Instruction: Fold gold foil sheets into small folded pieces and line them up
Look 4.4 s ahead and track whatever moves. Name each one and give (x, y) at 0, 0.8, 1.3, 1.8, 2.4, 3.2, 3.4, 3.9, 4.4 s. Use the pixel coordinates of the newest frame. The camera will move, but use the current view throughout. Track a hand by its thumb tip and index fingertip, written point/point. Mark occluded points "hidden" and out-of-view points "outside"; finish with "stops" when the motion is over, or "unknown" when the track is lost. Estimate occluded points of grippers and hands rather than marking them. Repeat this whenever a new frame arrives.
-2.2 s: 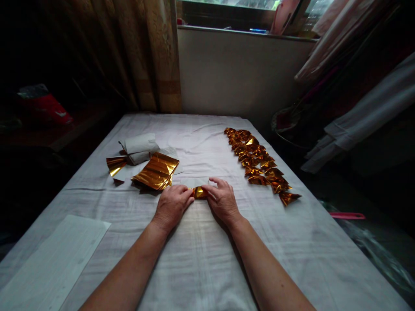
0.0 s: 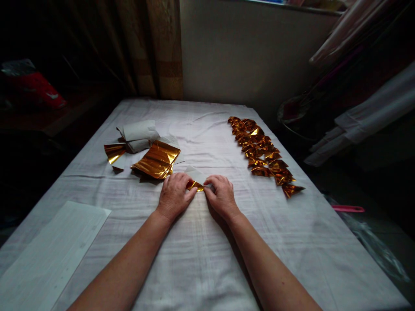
right hand: (207, 187)/(203, 186) (203, 191)/(202, 190) (202, 196)/(202, 189) (203, 194)/(202, 188) (208, 189)/(205, 189) (210, 183)/(209, 185) stops

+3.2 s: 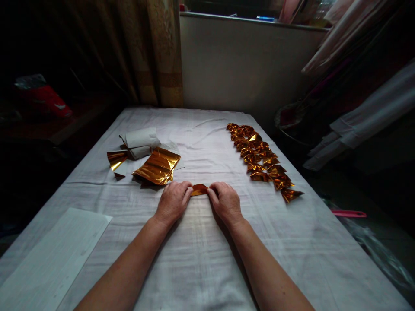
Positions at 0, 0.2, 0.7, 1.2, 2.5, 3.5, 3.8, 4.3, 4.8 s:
left hand: (191, 189)/(191, 190) (191, 188)/(190, 186) (191, 190)/(189, 189) (191, 191)/(192, 190) (195, 193)/(202, 185) (192, 199)/(193, 194) (196, 193)/(198, 183) (200, 195)/(201, 190) (200, 197)/(198, 200)
right hand: (210, 188)/(209, 191) (210, 187)/(210, 191) (209, 187)/(209, 190) (211, 187)/(206, 183) (203, 201)/(206, 185) (207, 201)/(207, 188) (207, 202)/(205, 191) (208, 202)/(205, 191) (213, 202)/(207, 193)

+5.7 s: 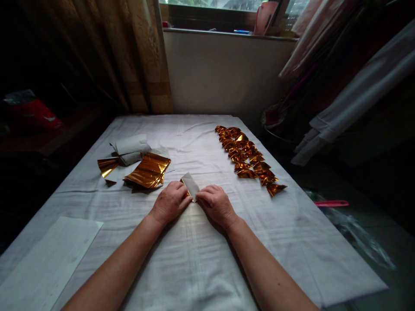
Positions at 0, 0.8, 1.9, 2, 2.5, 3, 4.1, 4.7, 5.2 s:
small folded gold foil piece: (191, 188) (189, 189) (190, 190) (188, 190) (190, 188) (192, 189) (197, 194) stops
left hand: (190, 197)/(186, 198) (190, 198)/(188, 200) (191, 199)/(188, 200) (191, 198)/(188, 201) (191, 200)/(188, 201) (187, 200)/(185, 200) (198, 211)/(198, 205) (199, 216)/(203, 203) (199, 216)/(202, 205)
right hand: (196, 198)/(195, 199) (196, 195)/(195, 194) (195, 189)/(197, 189) (192, 193)/(197, 190) (195, 174)/(194, 169) (193, 178)/(194, 178) (211, 198)/(207, 198) (207, 199)/(209, 198) (210, 194)/(208, 190)

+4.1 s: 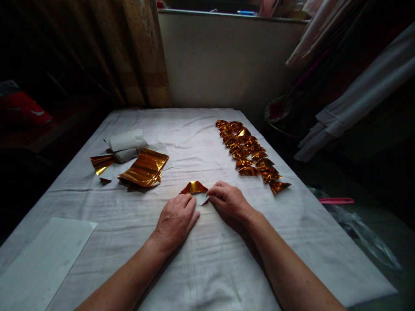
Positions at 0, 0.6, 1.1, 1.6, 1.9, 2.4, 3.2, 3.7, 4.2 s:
left hand: (197, 210)/(197, 204) (198, 216)/(202, 202) (198, 216)/(201, 205) (184, 205)/(187, 202) (177, 201)/(180, 197) (182, 203)/(185, 196) (186, 199)/(187, 199) (183, 193)/(184, 193) (184, 191)/(183, 190)
right hand: (210, 197)/(207, 197) (206, 198)/(209, 196) (210, 192)/(208, 188) (204, 199)/(201, 196) (202, 204)/(201, 198) (198, 206)/(199, 196) (198, 206)/(198, 195) (203, 191)/(203, 195) (203, 189)/(205, 191)

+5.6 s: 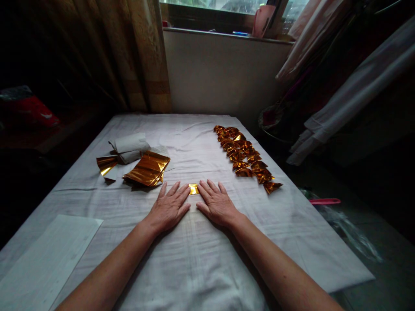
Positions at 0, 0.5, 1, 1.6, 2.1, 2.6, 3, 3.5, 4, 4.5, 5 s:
small folded gold foil piece: (193, 189) (191, 189) (190, 188) (188, 177) (188, 177) (188, 175) (187, 180) stops
left hand: (188, 204)/(192, 190) (185, 195)/(183, 196) (185, 190)/(182, 195) (181, 174)/(181, 183) (180, 177)/(181, 180) (180, 178)/(181, 178) (178, 177)/(179, 181) stops
right hand: (196, 203)/(196, 186) (195, 196)/(195, 188) (197, 189)/(195, 188) (195, 173)/(194, 182) (195, 177)/(192, 176) (197, 174)/(192, 174) (196, 175)/(191, 174) (196, 175)/(192, 177) (193, 177)/(189, 180) stops

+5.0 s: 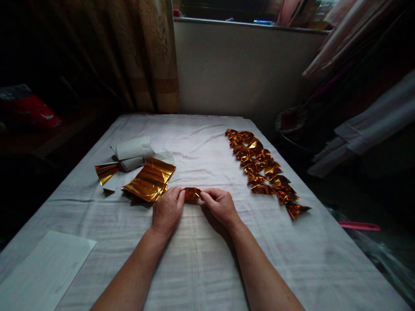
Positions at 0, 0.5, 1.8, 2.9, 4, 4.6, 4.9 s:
small folded gold foil piece: (192, 195) (194, 195) (194, 195) (265, 197) stops
right hand: (202, 193)/(197, 197) (202, 191)/(198, 195) (205, 193)/(201, 194) (281, 202)/(277, 197) (273, 208)/(271, 207) (266, 206)/(260, 206) (251, 206)/(247, 208)

